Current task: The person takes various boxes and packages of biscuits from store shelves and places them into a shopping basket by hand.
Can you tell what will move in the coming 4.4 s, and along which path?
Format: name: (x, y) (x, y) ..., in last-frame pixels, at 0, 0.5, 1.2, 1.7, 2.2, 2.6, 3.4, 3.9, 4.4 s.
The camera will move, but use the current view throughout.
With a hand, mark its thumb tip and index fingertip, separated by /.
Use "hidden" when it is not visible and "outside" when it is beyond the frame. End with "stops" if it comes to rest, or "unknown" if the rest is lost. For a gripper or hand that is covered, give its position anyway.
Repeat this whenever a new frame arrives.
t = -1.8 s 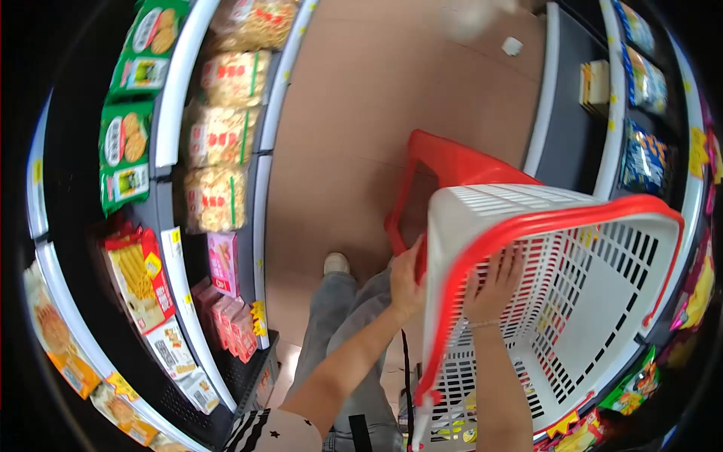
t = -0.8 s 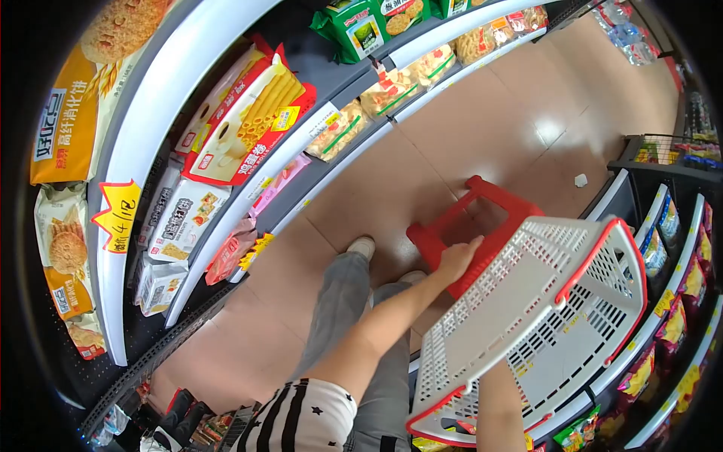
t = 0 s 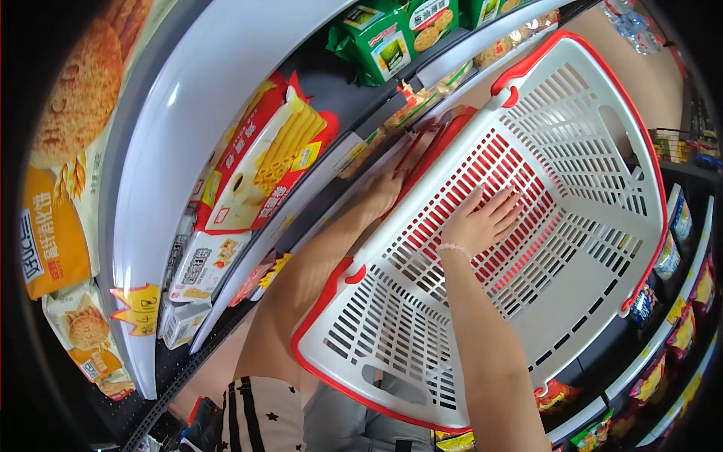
white shopping basket with red rim: (491, 237) (495, 227) (502, 230) (512, 235) stops
red plastic stool: (441, 153) (434, 167) (444, 174) stops
left hand: (406, 170)/(403, 178) (380, 186)/(376, 189) unknown
right hand: (479, 189)/(512, 189) (496, 172)/(529, 176) unknown

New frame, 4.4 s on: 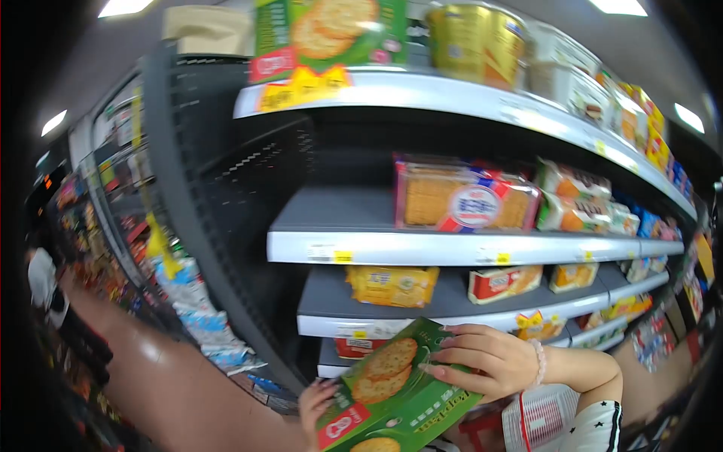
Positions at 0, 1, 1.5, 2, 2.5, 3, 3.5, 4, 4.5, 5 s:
green Pop-Pan cracker box: (395, 390) (562, 408) (531, 421) stops
clear coconut biscuit pack: (469, 201) (469, 201) (469, 201) (469, 201) (469, 201) (457, 204) (453, 183) (550, 324) (553, 411) (527, 424)
left hand: (333, 401)/(335, 386) (538, 414)/(539, 393) (511, 429)/(501, 426) (513, 424)/(497, 415) (459, 347)/(444, 327) (434, 195)/(398, 175) (449, 211)/(393, 156) (498, 307)/(504, 285) (546, 410)/(552, 384) (528, 425)/(510, 411)
right hand: (459, 385)/(437, 363) (560, 423)/(579, 411) (528, 433)/(546, 428) (531, 433)/(546, 422) (575, 328)/(584, 311) (492, 222)/(492, 173) (502, 207)/(509, 164) (607, 308)/(609, 280) (557, 424)/(571, 410) (530, 431)/(535, 429)

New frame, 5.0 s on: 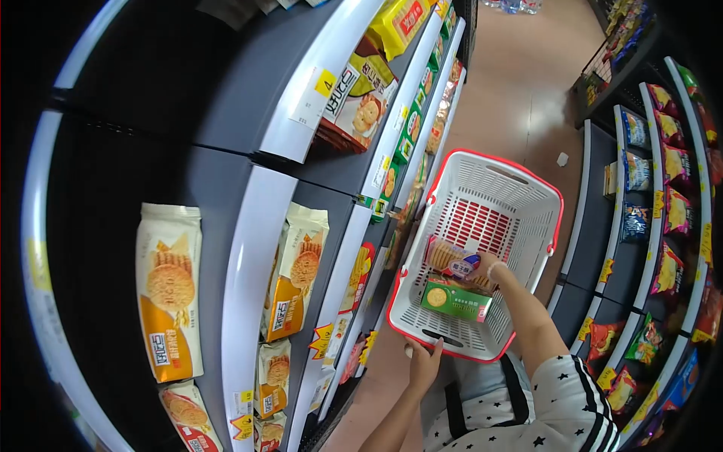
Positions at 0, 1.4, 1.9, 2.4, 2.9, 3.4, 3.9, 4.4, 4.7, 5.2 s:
clear coconut biscuit pack: outside outside outside hidden (437, 377) (470, 236) (468, 239) stops

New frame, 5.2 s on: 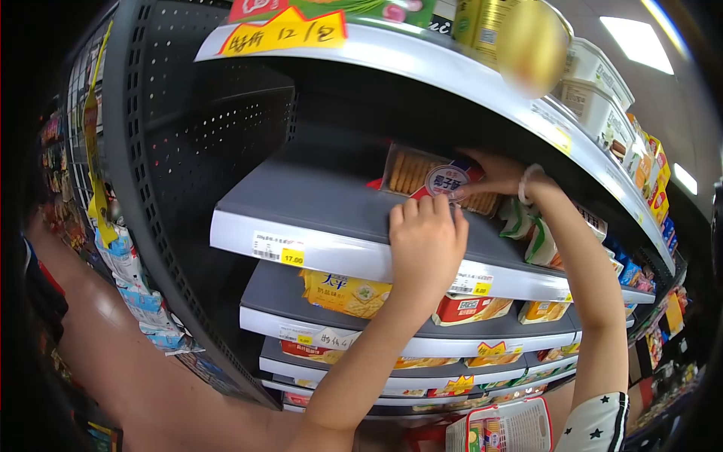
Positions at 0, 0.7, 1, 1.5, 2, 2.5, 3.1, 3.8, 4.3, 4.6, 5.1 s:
clear coconut biscuit pack: (441, 181) (420, 178) (481, 351) (533, 432) (510, 431) (500, 434) (511, 434) stops
white-green breakfast biscuit pack: (575, 221) (575, 221) (575, 221) (575, 221) (575, 221) (575, 221) (575, 221) (570, 216) (594, 309) (540, 413) (504, 421)
left hand: (456, 213)/(442, 209) (432, 240)/(342, 220) (474, 408)/(416, 408) outside/(479, 437) outside/(455, 449) outside/(456, 450) (514, 352)/(527, 341) (564, 249)/(539, 208) (579, 335)/(594, 294) (531, 430)/(527, 404) (507, 422)/(496, 411)
right hand: (458, 195)/(463, 155) (475, 227)/(500, 171) (528, 375)/(539, 326) (540, 444)/(549, 435) (513, 436)/(516, 437) (501, 442)/(503, 446) (577, 345)/(583, 336) (588, 241)/(594, 211) (622, 322)/(639, 301) (560, 417)/(566, 397) (513, 431)/(518, 415)

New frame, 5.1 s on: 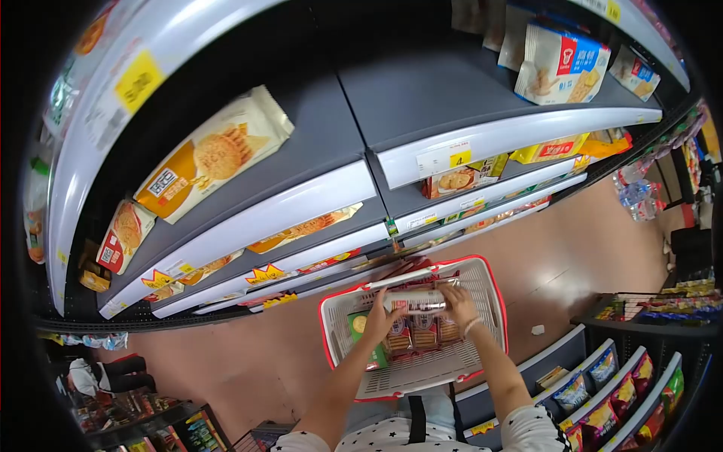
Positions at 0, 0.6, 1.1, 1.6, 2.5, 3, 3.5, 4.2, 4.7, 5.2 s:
white-green breakfast biscuit pack: (44, 200) (44, 200) (44, 200) (40, 206) (136, 354) (422, 346) (422, 311) stops
left hand: (404, 311)/(386, 289) (394, 341)/(384, 325) (196, 330)/(181, 326) unknown
right hand: (435, 317)/(441, 289) (437, 316)/(442, 295) (311, 344)/(308, 321) unknown

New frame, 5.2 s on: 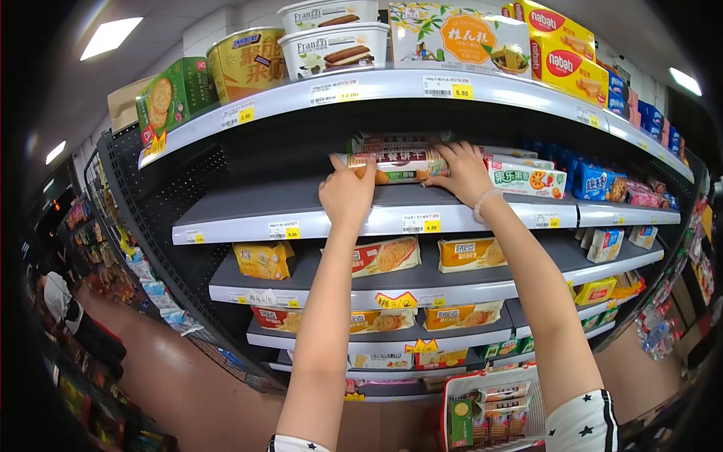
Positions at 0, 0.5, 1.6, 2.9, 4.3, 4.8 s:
white-green breakfast biscuit pack: (395, 164) (417, 211) (504, 417) stops
white-green breakfast biscuit pack: (398, 141) (398, 141) hidden (396, 153) (518, 420) (500, 437)
left hand: (373, 159)/(329, 158) (360, 230)/(344, 214) (500, 410)/(489, 422) (406, 178)/(388, 167) (510, 433)/(496, 426) (487, 441)/(473, 450)
right hand: (428, 183)/(436, 147) (487, 225)/(484, 196) (520, 419)/(522, 407) (423, 169)/(426, 137) (530, 430)/(534, 411) (511, 442)/(515, 429)

